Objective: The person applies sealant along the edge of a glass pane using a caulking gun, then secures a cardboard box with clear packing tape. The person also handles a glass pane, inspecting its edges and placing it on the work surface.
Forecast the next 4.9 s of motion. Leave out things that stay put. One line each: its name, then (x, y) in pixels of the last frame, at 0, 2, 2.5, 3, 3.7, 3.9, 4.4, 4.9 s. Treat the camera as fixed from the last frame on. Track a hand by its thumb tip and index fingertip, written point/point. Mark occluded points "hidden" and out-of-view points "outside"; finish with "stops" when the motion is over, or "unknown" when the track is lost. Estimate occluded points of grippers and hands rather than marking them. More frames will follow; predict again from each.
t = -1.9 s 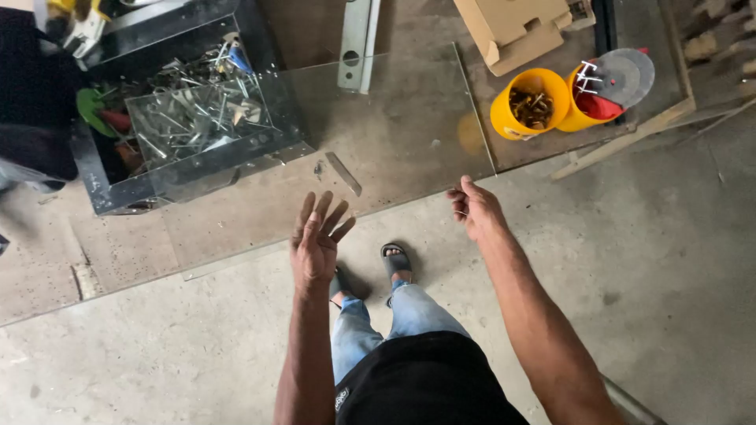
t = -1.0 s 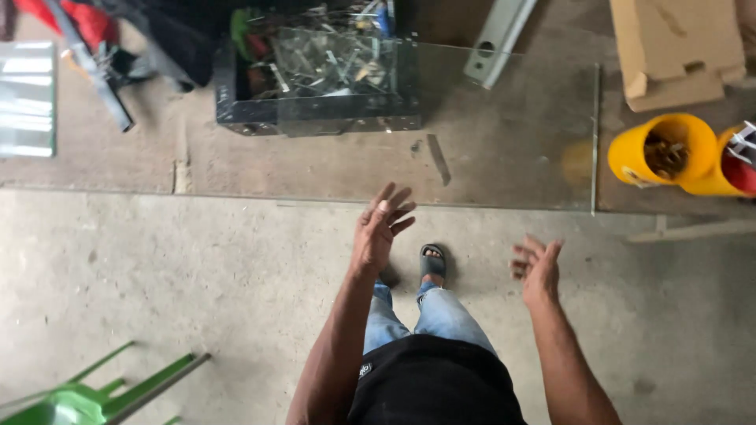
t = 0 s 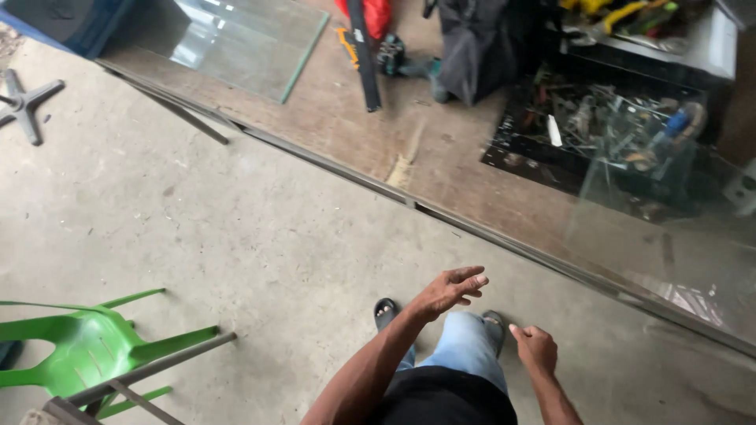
right hand: (512, 326)/(521, 344) (334, 289)/(336, 295) (337, 291)/(344, 300) (364, 254)/(388, 248) outside outside outside outside

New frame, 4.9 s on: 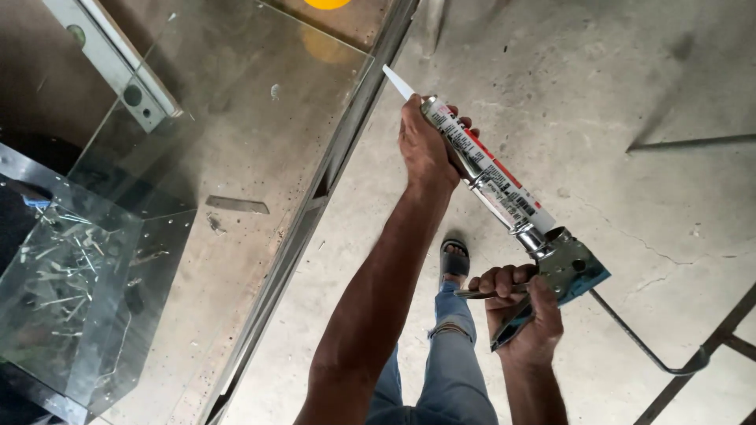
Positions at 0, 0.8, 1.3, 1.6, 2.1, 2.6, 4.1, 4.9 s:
caulking gun with red and white sealant tube: (506, 195) (504, 179) (502, 180) (503, 180) (502, 184) (499, 194) (474, 234) (464, 256)
left hand: (417, 100)/(435, 103) (414, 91)/(429, 94) (414, 89)/(429, 93) (412, 91)/(427, 96) (409, 94)/(428, 98) (408, 103)/(423, 107) (384, 142)/(401, 144) (373, 166)/(391, 166)
right hand: (533, 280)/(515, 282) (539, 258)/(519, 264) (536, 256)/(517, 264) (536, 258)/(517, 264) (536, 262)/(516, 268) (533, 271)/(513, 276) (512, 312)/(491, 318) (504, 336)/(484, 342)

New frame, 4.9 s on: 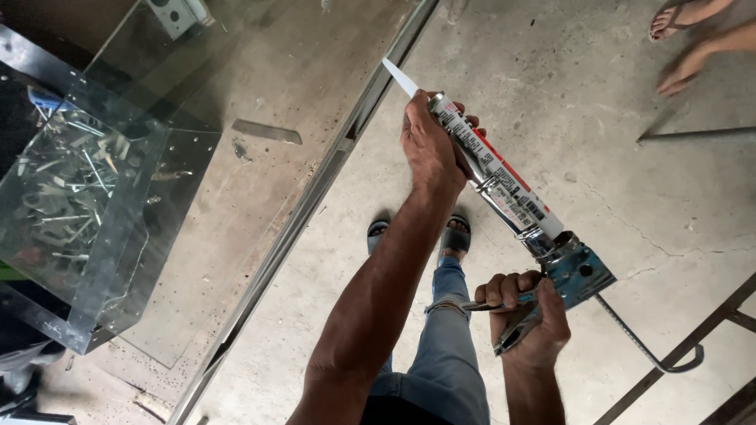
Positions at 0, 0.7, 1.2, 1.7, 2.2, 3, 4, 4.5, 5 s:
caulking gun with red and white sealant tube: (513, 198) (503, 214) (495, 228) (483, 241) (472, 255) (462, 270) (453, 292) (447, 300) (445, 314)
left hand: (424, 97)/(441, 100) (412, 111)/(433, 114) (408, 126)/(426, 126) (395, 140)/(415, 141) (386, 153)/(405, 153) (378, 167)/(397, 169) (368, 190)/(386, 190) (360, 197)/(380, 198) (355, 212)/(375, 211)
right hand: (544, 282)/(522, 288) (535, 300)/(511, 304) (530, 312)/(506, 317) (517, 324)/(494, 330) (506, 338)/(482, 343) (495, 353)/(472, 356) (486, 374)/(462, 378) (480, 383)/(458, 386) (480, 395)/(457, 400)

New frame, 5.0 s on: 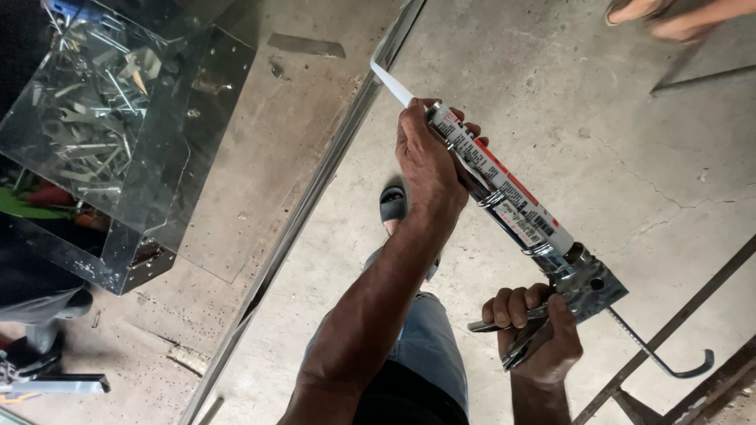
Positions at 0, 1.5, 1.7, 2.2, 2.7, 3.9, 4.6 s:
caulking gun with red and white sealant tube: (520, 211) (501, 242) (499, 247) (494, 260) (490, 274) (470, 306) (458, 324)
left hand: (420, 107)/(440, 107) (398, 143)/(416, 141) (392, 146)/(413, 147) (385, 164)/(404, 160) (377, 177)/(397, 175) (351, 217)/(373, 212) (337, 237)/(361, 233)
right hand: (556, 297)/(529, 306) (544, 325)/(518, 335) (542, 329)/(517, 339) (540, 341)/(513, 351) (534, 354)/(511, 365) (522, 383)/(498, 395) (513, 402)/(491, 415)

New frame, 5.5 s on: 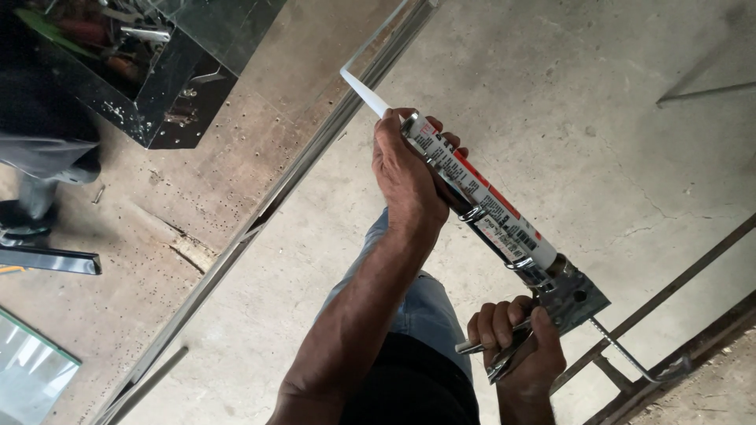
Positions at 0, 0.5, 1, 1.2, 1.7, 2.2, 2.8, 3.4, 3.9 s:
caulking gun with red and white sealant tube: (499, 221) (488, 232) (478, 242) (476, 246) (464, 258) (359, 280) (100, 199) (60, 165) (61, 161)
left hand: (393, 117)/(415, 118) (376, 134)/(402, 132) (361, 148)/(388, 146) (357, 153)/(384, 149) (341, 170)/(368, 162) (243, 176)/(264, 169) (24, 36)/(94, 45) outside/(70, 13) outside/(70, 3)
right hand: (536, 310)/(514, 321) (529, 317)/(506, 332) (522, 327)/(500, 342) (520, 332)/(498, 346) (511, 341)/(490, 355) (421, 368)/(423, 333) (136, 287)/(151, 283) (83, 262)/(106, 263) (85, 256)/(104, 258)

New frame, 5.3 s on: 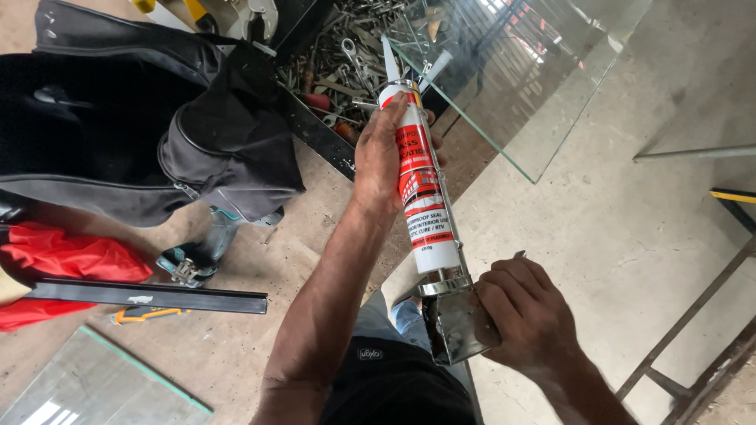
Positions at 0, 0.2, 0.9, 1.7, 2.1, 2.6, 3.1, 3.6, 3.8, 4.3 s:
caulking gun with red and white sealant tube: (430, 222) (431, 222) (437, 230) (447, 240) (460, 248) (477, 258) (492, 267) (511, 282) (518, 286) (538, 300)
left hand: (402, 98)/(409, 105) (402, 100)/(408, 104) (410, 106)/(419, 112) (421, 116)/(428, 122) (432, 126)/(438, 132) (447, 137)/(451, 138) (463, 148)/(471, 152) (480, 163)/(491, 168) (487, 170)/(496, 175) (503, 184)/(514, 188)
right hand: (481, 293)/(482, 297) (484, 295)/(483, 298) (489, 301)/(489, 305) (498, 311)/(500, 316) (510, 318)/(512, 324) (529, 327)/(532, 334) (548, 335)/(550, 342) (568, 349)/(571, 356) (576, 353)/(577, 360) (592, 368)/(599, 375)

